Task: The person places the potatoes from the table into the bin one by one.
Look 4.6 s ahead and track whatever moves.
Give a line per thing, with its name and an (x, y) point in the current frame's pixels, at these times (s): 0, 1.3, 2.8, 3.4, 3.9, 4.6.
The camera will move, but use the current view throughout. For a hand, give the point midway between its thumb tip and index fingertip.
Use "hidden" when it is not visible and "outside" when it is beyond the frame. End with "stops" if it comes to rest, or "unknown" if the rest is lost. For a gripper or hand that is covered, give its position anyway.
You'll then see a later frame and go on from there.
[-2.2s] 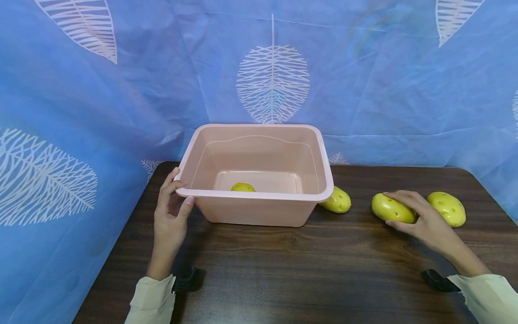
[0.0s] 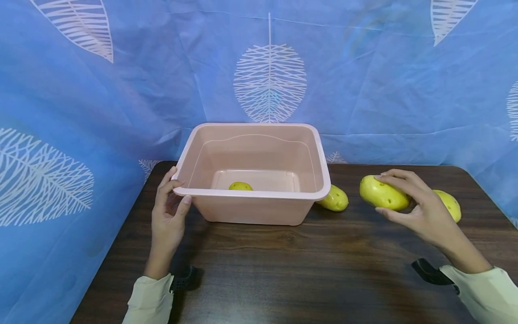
yellow potato: (384, 193) (378, 175) (358, 153) (348, 146) (345, 139) (327, 132)
right hand: (385, 195) (379, 180) (358, 157) (346, 149) (343, 141) (325, 133)

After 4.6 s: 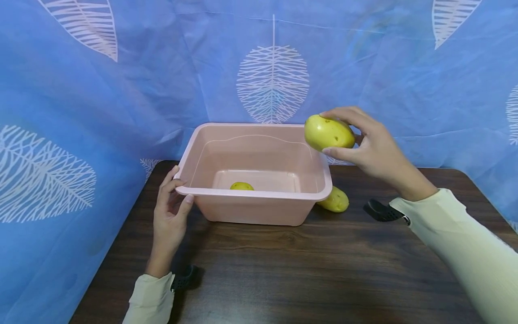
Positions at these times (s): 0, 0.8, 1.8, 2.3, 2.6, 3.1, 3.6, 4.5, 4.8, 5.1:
yellow potato: (329, 133) (315, 122) (290, 111) (279, 111) (276, 110) (267, 116) (260, 122) (256, 128) stops
right hand: (328, 134) (312, 120) (289, 108) (277, 109) (274, 107) (267, 113) (259, 118) (257, 125) stops

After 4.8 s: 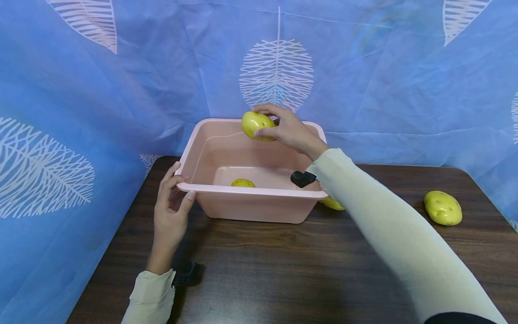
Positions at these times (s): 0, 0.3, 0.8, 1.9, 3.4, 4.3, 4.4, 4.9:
yellow potato: (259, 126) (257, 127) (249, 127) (252, 144) (257, 154) (267, 182) stops
right hand: (259, 122) (257, 123) (249, 121) (250, 140) (256, 150) (258, 147) stops

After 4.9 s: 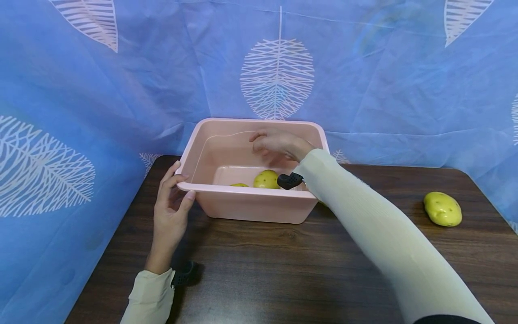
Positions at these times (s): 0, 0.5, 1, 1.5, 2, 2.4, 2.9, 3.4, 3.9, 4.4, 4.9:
right hand: (256, 144) (250, 146) (251, 144) (255, 139) (260, 135) (263, 134) (270, 136) (278, 143) (290, 145) (304, 147) (317, 151)

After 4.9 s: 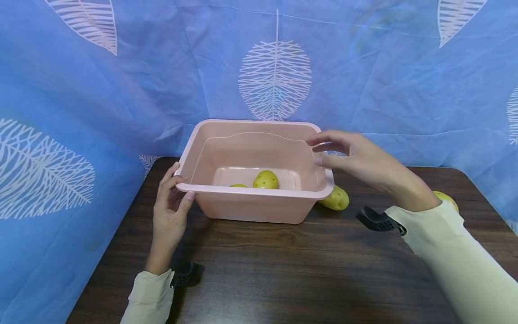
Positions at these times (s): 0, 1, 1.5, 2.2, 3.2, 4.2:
right hand: (315, 151) (343, 161) (359, 168) (377, 179) (412, 183) (452, 192)

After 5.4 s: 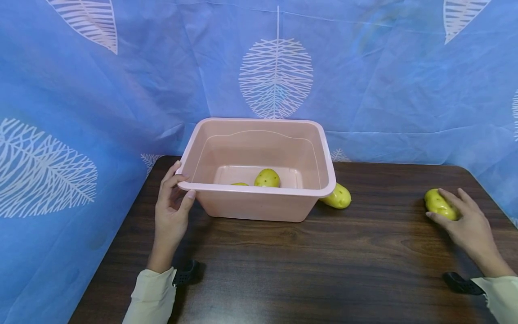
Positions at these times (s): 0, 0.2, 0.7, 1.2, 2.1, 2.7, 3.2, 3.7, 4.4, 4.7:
yellow potato: (443, 205) (443, 205) (441, 204) (435, 203) (416, 193) (403, 183) (394, 172) (389, 165) (378, 151) (372, 142)
right hand: (443, 198) (440, 199) (440, 201) (435, 200) (417, 191) (403, 184) (397, 174) (392, 168) (381, 154) (375, 146)

